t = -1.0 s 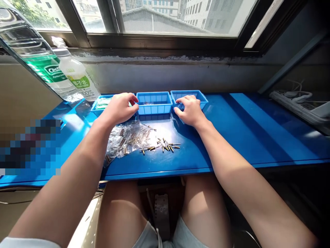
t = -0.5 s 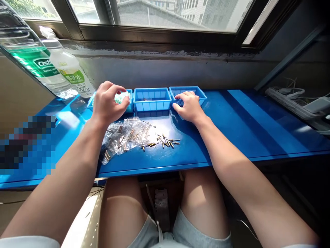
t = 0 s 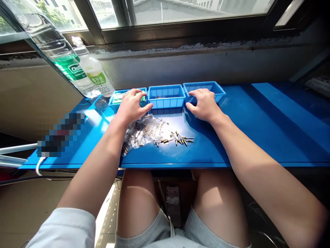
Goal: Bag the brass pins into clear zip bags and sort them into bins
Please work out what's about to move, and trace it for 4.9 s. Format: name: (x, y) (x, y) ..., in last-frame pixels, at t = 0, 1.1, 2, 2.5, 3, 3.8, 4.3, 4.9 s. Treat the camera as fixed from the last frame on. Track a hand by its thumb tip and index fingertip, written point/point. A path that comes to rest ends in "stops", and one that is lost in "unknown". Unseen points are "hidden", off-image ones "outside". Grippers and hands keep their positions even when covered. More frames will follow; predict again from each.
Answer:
left hand: (150, 104)/(147, 96) (147, 103)/(150, 99) (151, 106)/(154, 106) (152, 107)/(155, 107) (156, 112)/(159, 110) (163, 117)/(166, 113) (164, 113)/(164, 114) (165, 113)/(164, 114)
right hand: (187, 103)/(186, 95) (164, 124)/(164, 118) (169, 118)/(167, 116) (164, 129)/(164, 123) (168, 122)/(168, 124) (172, 115)/(169, 116) (169, 112)/(169, 113) (169, 113)/(170, 115)

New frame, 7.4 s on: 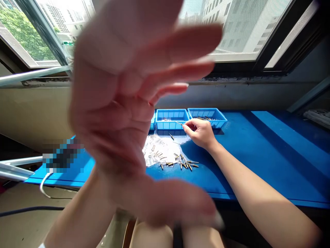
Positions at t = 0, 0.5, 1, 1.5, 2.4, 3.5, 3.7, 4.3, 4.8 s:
right hand: (184, 125)/(185, 129) (184, 125)/(184, 129) (183, 127)/(184, 130) (182, 127)/(183, 132) (182, 127)/(182, 131) (175, 142)/(172, 133) (175, 145)/(172, 140) (174, 141)/(171, 136) (175, 143)/(173, 141)

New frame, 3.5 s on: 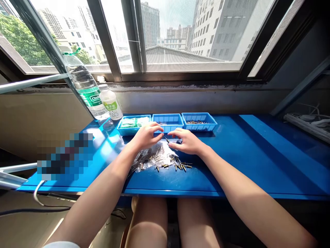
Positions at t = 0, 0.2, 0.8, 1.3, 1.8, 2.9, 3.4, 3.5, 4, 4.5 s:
brass pin: (167, 140) (167, 140) hidden hidden hidden (170, 134) (169, 133) (169, 134) (171, 133) (189, 119)
left hand: (164, 134)/(164, 133) (164, 135)/(165, 134) (168, 139)/(168, 139) (169, 141)/(169, 141) (169, 141)/(169, 141) (167, 136)/(170, 135) (167, 132)/(165, 132) (167, 132)/(165, 132) (168, 135)/(166, 137) (168, 137)/(168, 133)
right hand: (170, 145)/(167, 136) (170, 148)/(167, 143) (169, 144)/(166, 140) (170, 147)/(168, 144) (170, 145)/(167, 144) (174, 134)/(171, 135) (172, 134)/(172, 135) (172, 135)/(173, 136) (174, 132)/(173, 134) (192, 120)/(192, 122)

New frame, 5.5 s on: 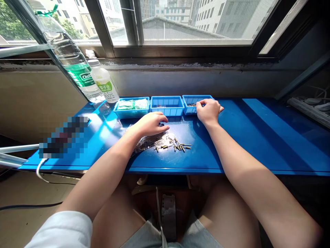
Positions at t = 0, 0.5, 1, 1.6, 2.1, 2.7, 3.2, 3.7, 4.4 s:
brass pin: hidden hidden hidden hidden hidden hidden hidden (172, 138) (174, 124)
left hand: (170, 127)/(167, 124) (169, 128)/(167, 128) (169, 128)/(166, 128) (168, 127)/(165, 128) (168, 125)/(165, 128) (153, 108)/(155, 101) (154, 110)/(157, 110) (157, 109)/(159, 104) (162, 114)/(165, 110)
right hand: (199, 103)/(197, 106) (194, 103)/(194, 101) (168, 127)/(166, 124) (168, 125)/(166, 116) (168, 126)/(166, 123) (183, 118)/(179, 117) (180, 133)/(176, 133) (174, 137)/(175, 137) (175, 124)/(172, 127)

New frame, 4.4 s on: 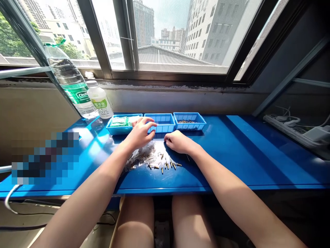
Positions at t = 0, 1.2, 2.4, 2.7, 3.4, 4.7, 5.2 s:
brass pin: (166, 141) (178, 119) hidden hidden hidden hidden hidden
thin brass pin: (188, 158) (188, 158) (188, 158) (188, 158) (179, 153) (164, 134) (185, 121)
left hand: (154, 131)/(157, 127) (157, 130)/(157, 128) (157, 138)/(158, 139) (157, 138)/(158, 139) (157, 139)/(158, 140) (160, 136)/(159, 137) (157, 131)/(156, 133)
right hand: (167, 141)/(164, 143) (180, 119)/(178, 119) (173, 142)/(171, 144) (175, 144)/(178, 146) (179, 151)/(178, 151) (167, 134)/(168, 134) (188, 119)/(189, 120)

